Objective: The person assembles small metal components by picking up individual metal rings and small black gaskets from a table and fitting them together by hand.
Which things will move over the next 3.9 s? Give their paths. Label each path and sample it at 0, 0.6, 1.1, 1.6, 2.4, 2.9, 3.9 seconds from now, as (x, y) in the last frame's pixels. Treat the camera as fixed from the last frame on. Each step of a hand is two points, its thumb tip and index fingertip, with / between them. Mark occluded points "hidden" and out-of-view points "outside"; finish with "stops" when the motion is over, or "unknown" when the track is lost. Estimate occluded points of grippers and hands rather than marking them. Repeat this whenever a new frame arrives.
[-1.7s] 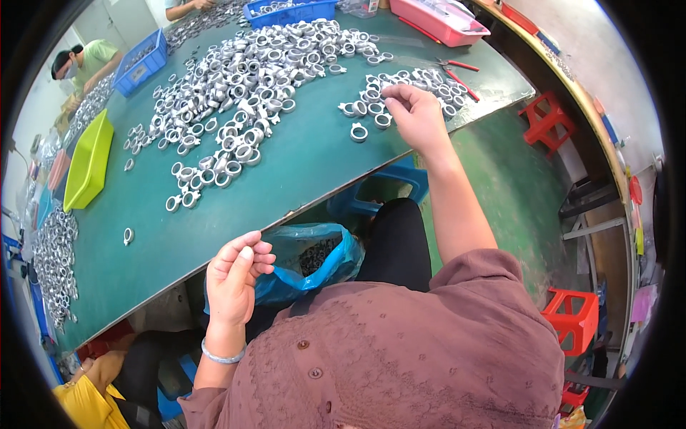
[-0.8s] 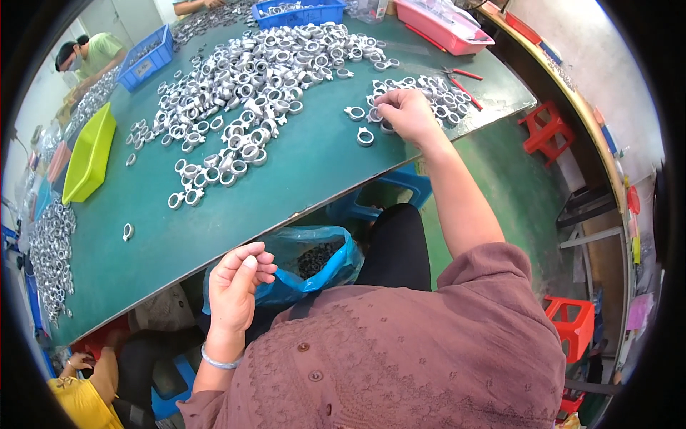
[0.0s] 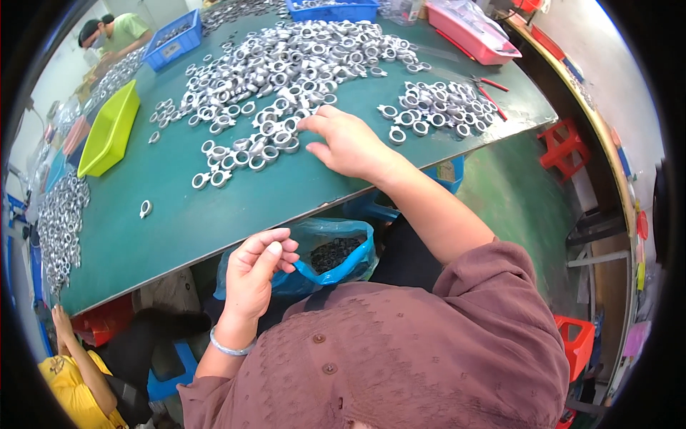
silver metal ring: hidden (273, 193) (284, 232) (285, 234) stops
left hand: (276, 244)/(286, 231) (267, 227)/(276, 205) (293, 243)/(284, 208) (294, 247)/(286, 214) (298, 247)/(289, 219) (301, 247)/(284, 220) (296, 247)/(276, 213)
right hand: (311, 147)/(302, 128) (291, 209)/(285, 198) (297, 236)/(285, 217) (298, 240)/(283, 221) (301, 232)/(293, 224) (301, 229)/(290, 222) (308, 230)/(294, 207)

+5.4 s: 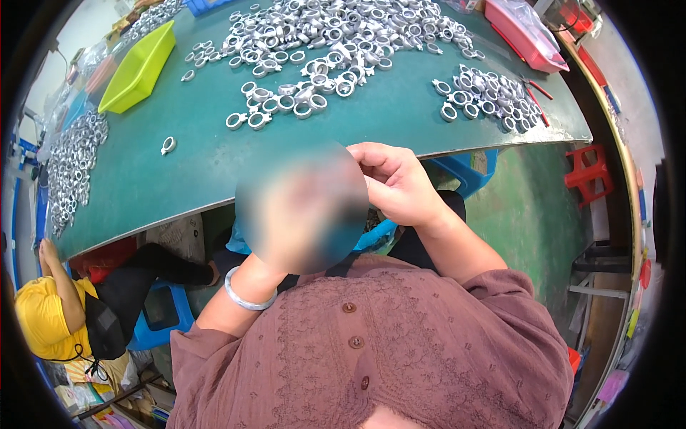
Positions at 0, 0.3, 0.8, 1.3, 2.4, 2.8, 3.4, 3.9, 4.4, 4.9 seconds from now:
left hand: (335, 189)/(338, 176) (335, 193)/(339, 174) (335, 190)/(338, 172) (318, 193)/(323, 178) (326, 188)/(316, 150) (324, 187)/(317, 155) (343, 203)/(338, 165) (340, 202)/(340, 174) (343, 199)/(346, 193) (349, 204)/(348, 197)
right hand: (346, 175)/(334, 166) (349, 171)/(336, 165) (349, 182)/(337, 165) (342, 142)/(332, 128) (333, 183)/(328, 171) (336, 186)/(333, 170) (341, 177)/(330, 166) (346, 174)/(333, 163) (340, 162)/(323, 156) (342, 164)/(325, 157)

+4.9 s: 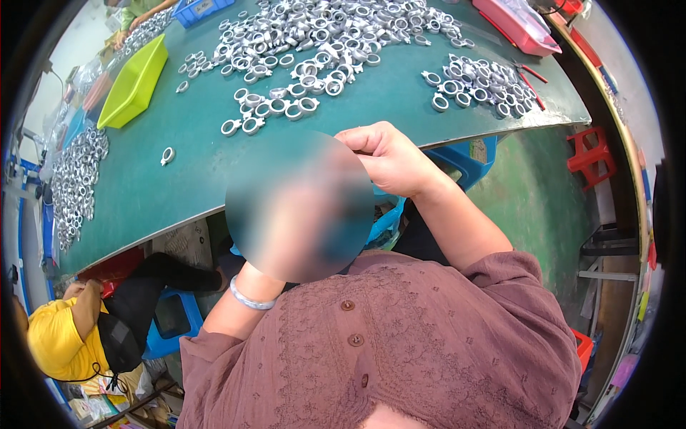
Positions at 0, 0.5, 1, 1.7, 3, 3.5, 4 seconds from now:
silver metal ring: hidden (296, 203) (298, 200) (303, 223) (287, 208) (293, 210) (293, 210)
silver metal ring: hidden (325, 178) (374, 129) (421, 96) stops
silver metal ring: (333, 87) (333, 87) (333, 87) (333, 86) (309, 181) (315, 185) (316, 187)
left hand: (343, 201)/(342, 194) (330, 192)/(306, 163) (326, 183)/(322, 161) (306, 194)/(316, 185) (319, 196)/(306, 183) (324, 198)/(308, 168) (327, 201)/(308, 165)
right hand: (334, 162)/(317, 156) (343, 168)/(329, 160) (380, 121)/(379, 121) (331, 87)/(335, 76) (334, 184)/(323, 167) (336, 180)/(327, 173) (340, 187)/(332, 172)

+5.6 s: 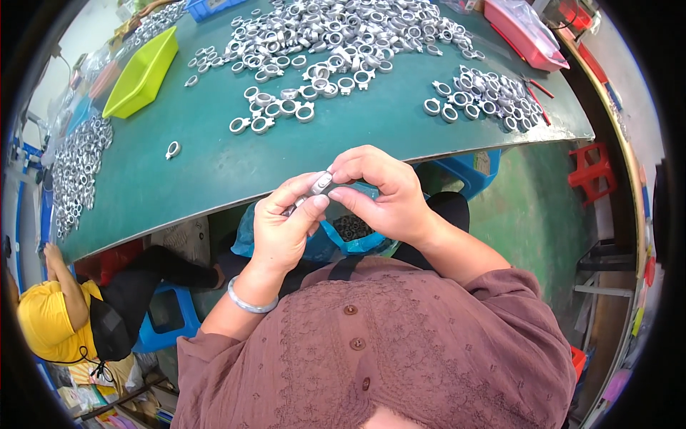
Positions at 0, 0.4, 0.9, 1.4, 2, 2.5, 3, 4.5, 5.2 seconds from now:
silver metal ring: hidden hidden hidden (298, 217) (335, 216) hidden hidden hidden hidden
silver metal ring: hidden hidden hidden (308, 208) (343, 212) hidden hidden hidden hidden
silver metal ring: (323, 182) (327, 186) (329, 191) (330, 196) (356, 207) hidden hidden hidden hidden
silver metal ring: (304, 113) (304, 113) (304, 113) (304, 113) (304, 113) (304, 115) (310, 167) (323, 189) (324, 192)
left hand: (323, 200)/(322, 177) (326, 202)/(325, 180) (332, 208)/(330, 179) (338, 210)/(325, 177) (355, 219)/(357, 196) (358, 229)/(360, 209) (297, 178)/(320, 166) (329, 208)/(320, 173) (329, 212)/(316, 172)
right hand: (339, 191)/(342, 178) (341, 195)/(340, 180) (349, 192)/(339, 181) (352, 195)/(343, 186) (363, 149)/(355, 140) (315, 125)/(309, 112) (330, 185)/(322, 178) (340, 194)/(339, 179) (344, 195)/(337, 184)

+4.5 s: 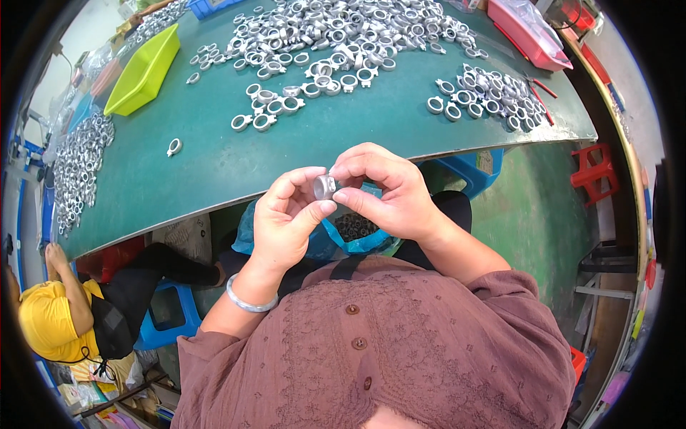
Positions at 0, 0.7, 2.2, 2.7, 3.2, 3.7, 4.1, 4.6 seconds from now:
silver metal ring: (325, 187) (325, 190) (295, 196) (300, 199) (307, 220) (310, 205) hidden hidden
bunch of silver metal rings: hidden (341, 62) (341, 53) (325, 88) (332, 85) stops
silver metal ring: hidden hidden hidden (360, 124) (361, 124) (339, 164) (330, 191) (330, 191)
left hand: (330, 206)/(322, 171) (331, 210)/(318, 170) (295, 193)/(308, 181) (297, 198)/(310, 186) (301, 205)/(314, 193) (328, 201)/(313, 159) (339, 210)/(332, 171) (338, 209)/(335, 170)
right hand: (342, 192)/(340, 177) (346, 193)/(339, 182) (331, 45)/(346, 30) (306, 80)/(312, 55) (372, 126)/(365, 115) (351, 173)/(343, 167) (344, 197)/(333, 192) (342, 200)/(333, 193)

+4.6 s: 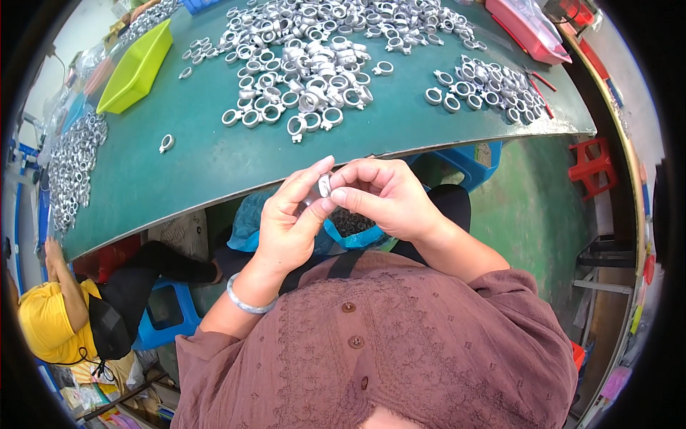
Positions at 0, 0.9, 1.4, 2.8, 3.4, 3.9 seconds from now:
silver metal ring: hidden (314, 221) (318, 224) hidden (297, 195) (299, 201)
silver metal ring: (325, 186) (329, 191) (343, 192) (440, 105) stops
silver metal ring: hidden hidden hidden (329, 155) (324, 170) (325, 175)
left hand: (334, 203)/(330, 163) (312, 193)/(337, 176) (324, 194)/(344, 181) (327, 178)/(322, 144) (329, 185)/(318, 156) (334, 191)/(317, 160)
right hand: (338, 195)/(329, 187) (346, 189)/(340, 176) (350, 183)/(348, 180) (341, 171)/(334, 162) (339, 185)/(330, 172) (345, 171)/(334, 163)

